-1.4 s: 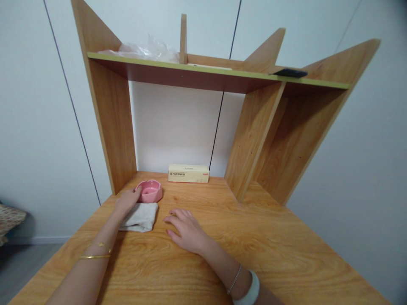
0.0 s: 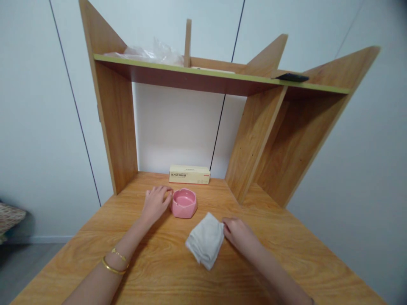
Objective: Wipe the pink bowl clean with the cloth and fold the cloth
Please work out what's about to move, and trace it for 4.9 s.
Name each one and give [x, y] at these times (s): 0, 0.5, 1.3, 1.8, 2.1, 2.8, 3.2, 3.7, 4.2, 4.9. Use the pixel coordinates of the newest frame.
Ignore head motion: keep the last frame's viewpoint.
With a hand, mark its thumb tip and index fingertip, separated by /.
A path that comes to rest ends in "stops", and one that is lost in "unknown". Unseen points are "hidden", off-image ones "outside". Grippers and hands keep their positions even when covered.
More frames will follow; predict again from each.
white cloth: [205, 240] [225, 220] [204, 206] [201, 210] [200, 214] [198, 219] stops
left hand: [171, 194]/[171, 193] [179, 201]/[178, 202] [184, 207]/[183, 210] [185, 207]/[184, 210] [183, 207]/[184, 210] [176, 201]/[180, 201] [178, 202]/[179, 205] [179, 202]/[179, 207] [176, 203]/[179, 196] [182, 205]/[180, 203]
right hand: [226, 226]/[223, 231] [230, 236]/[222, 221] [201, 208]/[199, 203] [195, 212]/[195, 210] [194, 211]/[194, 210] [192, 214]/[193, 214] [193, 215]/[194, 214] [189, 215]/[189, 214] stops

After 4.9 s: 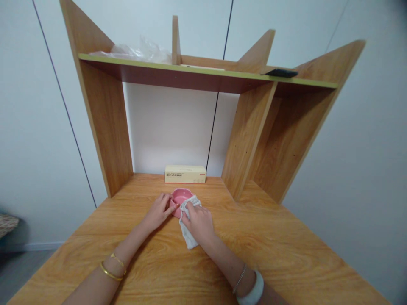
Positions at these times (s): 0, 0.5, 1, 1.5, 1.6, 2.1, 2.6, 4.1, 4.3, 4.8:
left hand: [177, 205]/[175, 203] [177, 205]/[177, 205] [179, 206]/[177, 205] [178, 205]/[177, 205] [178, 205]/[177, 206] [177, 205]/[175, 204] [175, 204]/[176, 207] [171, 198]/[173, 193] [172, 198]/[172, 188] [174, 200]/[171, 190]

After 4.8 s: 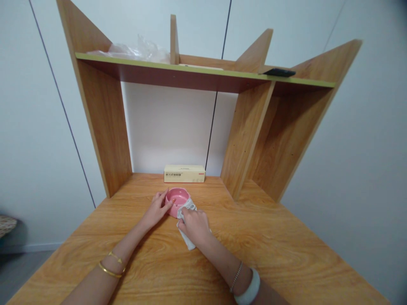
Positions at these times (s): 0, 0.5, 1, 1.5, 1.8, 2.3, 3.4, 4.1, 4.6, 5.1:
left hand: [173, 201]/[170, 190] [170, 197]/[171, 191] [173, 201]/[171, 192] [175, 201]/[172, 190] [175, 202]/[170, 192] [173, 200]/[172, 198] [179, 211]/[173, 194] [174, 202]/[169, 190] [174, 202]/[174, 193] [174, 202]/[174, 194]

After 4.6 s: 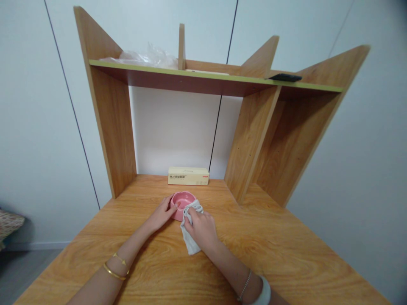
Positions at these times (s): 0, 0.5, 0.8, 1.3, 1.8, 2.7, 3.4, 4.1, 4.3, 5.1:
white cloth: [191, 225] [190, 224] [190, 224] [190, 225] [190, 223] [198, 217] [203, 215] [197, 204] stops
left hand: [179, 204]/[178, 195] [179, 204]/[178, 196] [179, 205]/[178, 195] [179, 205]/[176, 194] [179, 206]/[177, 193] [180, 206]/[177, 200] [183, 208]/[178, 189] [188, 213]/[180, 188] stops
right hand: [187, 218]/[188, 219] [187, 219]/[187, 219] [187, 222]/[187, 221] [187, 219]/[188, 219] [187, 218]/[188, 218] [198, 207]/[198, 207] [204, 203]/[202, 202] [191, 214]/[188, 207] [193, 213]/[190, 209] [189, 214]/[185, 211]

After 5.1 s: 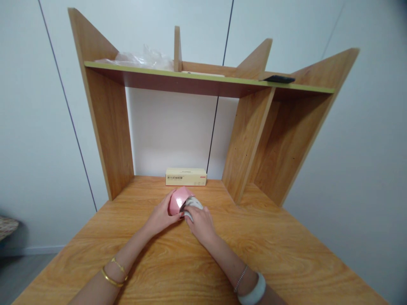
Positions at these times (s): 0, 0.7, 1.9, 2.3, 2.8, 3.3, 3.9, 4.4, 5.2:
white cloth: [193, 207] [192, 208] [191, 212] [193, 212] [194, 215] [188, 200] [190, 204] [190, 206] [192, 207]
left hand: [183, 214]/[176, 189] [184, 213]/[177, 190] [184, 215]/[177, 190] [186, 217]/[180, 191] [187, 217]/[180, 190] [178, 203]/[170, 191] [181, 208]/[173, 192] [183, 211]/[176, 191] [185, 214]/[177, 191]
right hand: [186, 215]/[182, 212] [187, 215]/[183, 215] [192, 215]/[189, 207] [195, 211]/[191, 205] [194, 214]/[191, 209] [187, 213]/[185, 200] [192, 213]/[189, 207] [189, 213]/[190, 208] [192, 215]/[190, 208]

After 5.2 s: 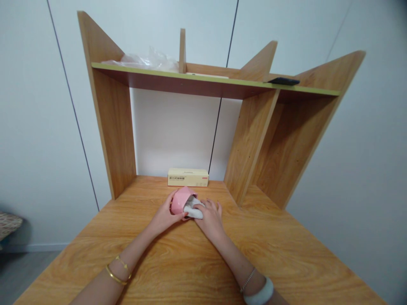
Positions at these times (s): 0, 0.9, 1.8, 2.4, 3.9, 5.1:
left hand: [188, 215]/[180, 191] [183, 208]/[176, 191] [190, 218]/[184, 193] [182, 208]/[175, 196] [187, 218]/[182, 192] [179, 201]/[175, 193]
right hand: [194, 216]/[192, 209] [196, 215]/[190, 203] [193, 219]/[189, 215] [198, 210]/[194, 205] [192, 216]/[190, 215] [203, 207]/[201, 201]

